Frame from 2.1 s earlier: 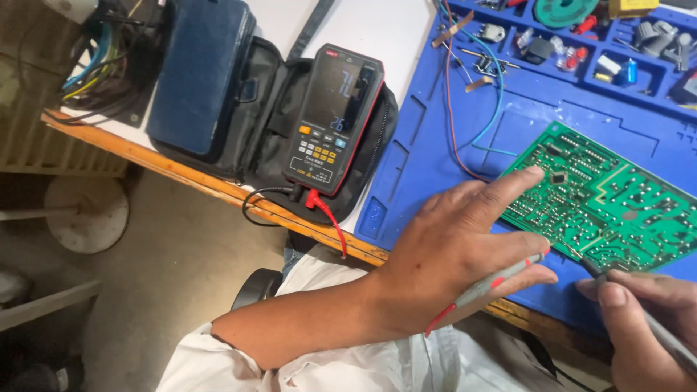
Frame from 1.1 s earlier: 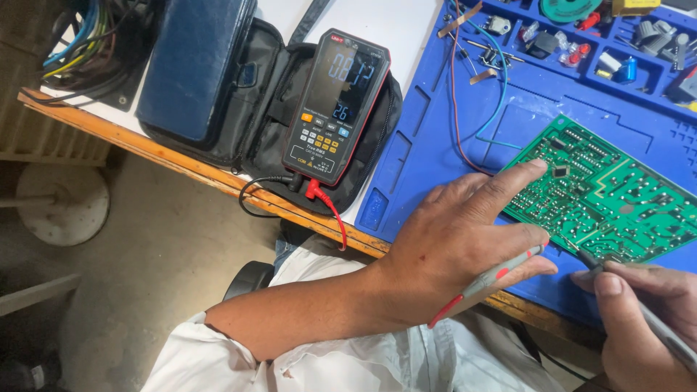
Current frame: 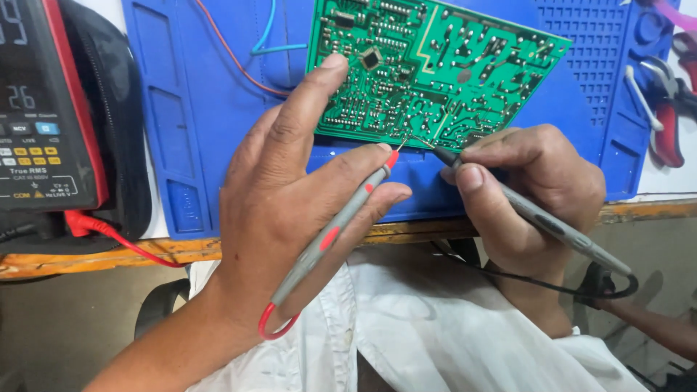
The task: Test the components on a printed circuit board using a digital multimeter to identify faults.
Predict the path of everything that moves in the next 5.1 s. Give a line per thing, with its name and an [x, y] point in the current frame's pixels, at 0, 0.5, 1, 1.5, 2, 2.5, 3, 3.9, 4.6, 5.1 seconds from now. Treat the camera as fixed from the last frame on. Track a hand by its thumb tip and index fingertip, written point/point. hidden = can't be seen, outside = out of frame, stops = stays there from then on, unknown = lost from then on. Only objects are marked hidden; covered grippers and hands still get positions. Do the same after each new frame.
red and gray multimeter probe: [332, 233] [329, 230] [328, 229] [328, 229] [330, 229] [331, 228] [333, 226] [365, 221] [367, 225] [341, 232]
black and gray multimeter probe: [536, 216] [542, 212] [545, 209] [542, 212] [538, 211] [540, 211] [540, 208] [530, 173] [533, 178] [536, 216]
left hand: [404, 182]/[387, 159] [404, 173]/[387, 154] [408, 174]/[387, 152] [409, 174]/[388, 152] [409, 175]/[387, 150] [410, 175]/[388, 148] [409, 173]/[389, 149] [416, 180]/[391, 165] [419, 182]/[390, 168] [408, 180]/[390, 160]
right hand: [467, 162]/[476, 160] [471, 161]/[479, 157] [474, 161]/[482, 154] [472, 165]/[482, 155] [468, 165]/[477, 153] [471, 163]/[478, 154] [466, 159]/[475, 155] [489, 140]/[486, 140] [489, 141]/[492, 140] [465, 165]/[473, 160]

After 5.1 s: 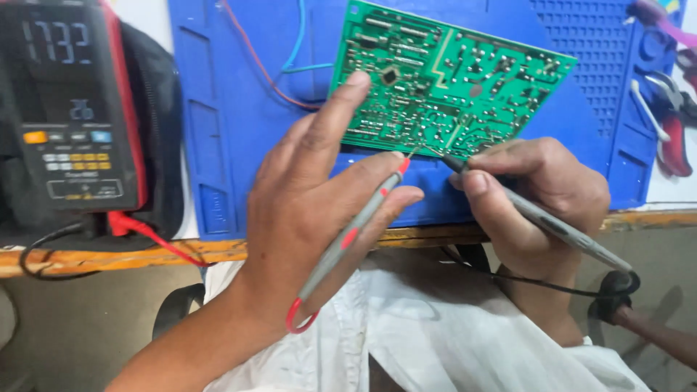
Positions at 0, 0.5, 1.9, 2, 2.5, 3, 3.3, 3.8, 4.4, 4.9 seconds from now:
printed circuit board: [441, 87] [441, 87] [441, 87] [441, 87] [441, 87] [441, 87] [441, 87] [441, 87] [462, 167] [413, 244]
red and gray multimeter probe: [352, 234] [347, 230] [340, 220] [339, 221] [342, 219] [351, 221] [350, 226] [337, 222] [257, 331] [303, 357]
black and gray multimeter probe: [542, 220] [542, 212] [539, 206] [538, 207] [538, 206] [538, 207] [539, 213] [632, 164] [621, 252] [556, 327]
left hand: [417, 184]/[399, 165] [420, 180]/[397, 153] [417, 168]/[394, 140] [417, 167]/[394, 140] [418, 167]/[395, 141] [421, 173]/[398, 145] [421, 181]/[397, 152] [413, 184]/[395, 156] [364, 323]/[363, 242] [348, 371]/[334, 323]
right hand: [472, 170]/[480, 166] [477, 169]/[482, 162] [472, 171]/[483, 154] [471, 171]/[483, 154] [465, 168]/[481, 153] [466, 169]/[482, 154] [467, 174]/[482, 159] [601, 104]/[628, 45] [571, 181]/[591, 174] [522, 299]/[516, 277]

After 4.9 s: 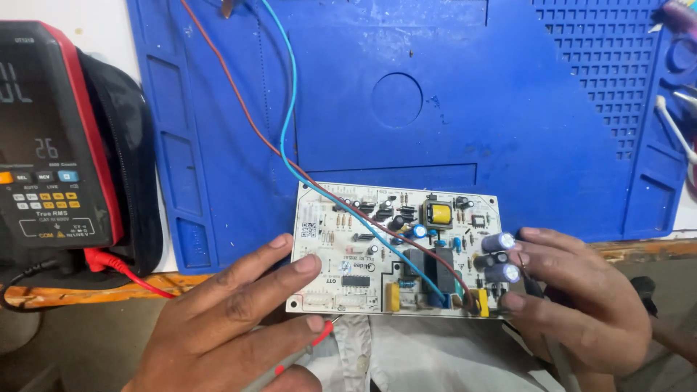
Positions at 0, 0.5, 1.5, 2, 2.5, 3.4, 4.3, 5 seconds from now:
printed circuit board: [399, 253] [394, 247] [407, 111] [391, 70] [350, 106] stops
red and gray multimeter probe: [278, 368] [268, 373] outside hidden hidden [282, 293] [302, 267] [306, 257]
black and gray multimeter probe: [550, 343] [541, 349] [428, 331] [450, 299] [476, 285] [500, 260] [469, 243] [467, 228]
left hand: [325, 383]/[312, 334] [321, 377]/[315, 327] outside/[411, 22] [402, 276]/[364, 232] unknown
right hand: [517, 312]/[509, 289] [504, 308]/[499, 294] [350, 275]/[352, 278] [353, 272]/[342, 239] [420, 294]/[391, 211] [426, 192]/[434, 150] [400, 185]/[406, 163] [395, 172]/[409, 159]

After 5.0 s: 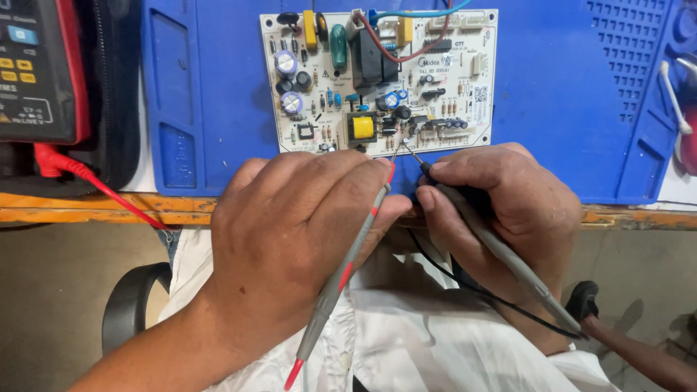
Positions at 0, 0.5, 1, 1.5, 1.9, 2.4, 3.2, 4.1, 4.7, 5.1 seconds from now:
red and gray multimeter probe: [343, 270] [371, 281] [359, 295] [353, 285] [361, 283] [373, 280] [358, 294] [410, 353] [448, 277] [524, 268]
black and gray multimeter probe: [499, 248] [491, 224] [501, 250] [506, 263] [506, 262] [503, 235] [504, 267] [450, 379] [517, 365] [399, 369]
left hand: [407, 199]/[378, 171] [420, 220]/[376, 227] [411, 221]/[377, 220] [415, 211]/[384, 197] [422, 213]/[393, 200] [421, 219]/[377, 230] [418, 219]/[395, 205] [426, 256]/[416, 264] outside outside
right hand: [427, 186]/[444, 175] [445, 192]/[457, 171] [441, 196]/[452, 181] [439, 201]/[455, 188] [440, 201]/[455, 188] [449, 193]/[461, 176] [440, 206]/[455, 193] [391, 385]/[395, 385] [425, 287]/[419, 251] [502, 246]/[519, 223]

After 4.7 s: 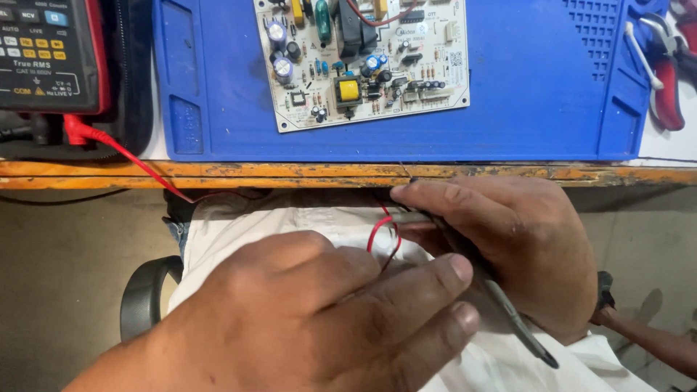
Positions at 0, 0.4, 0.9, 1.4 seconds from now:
red and gray multimeter probe: [425, 220] [507, 224] [519, 212] [499, 250]
black and gray multimeter probe: [485, 281] [372, 282] [300, 311] [326, 278]
left hand: [420, 335]/[454, 301] [410, 321]/[395, 331] [388, 249]/[352, 198] [370, 205]/[354, 189]
right hand: [405, 233]/[396, 196] [486, 207]/[498, 181] [538, 199]/[504, 181] [450, 209]/[458, 195]

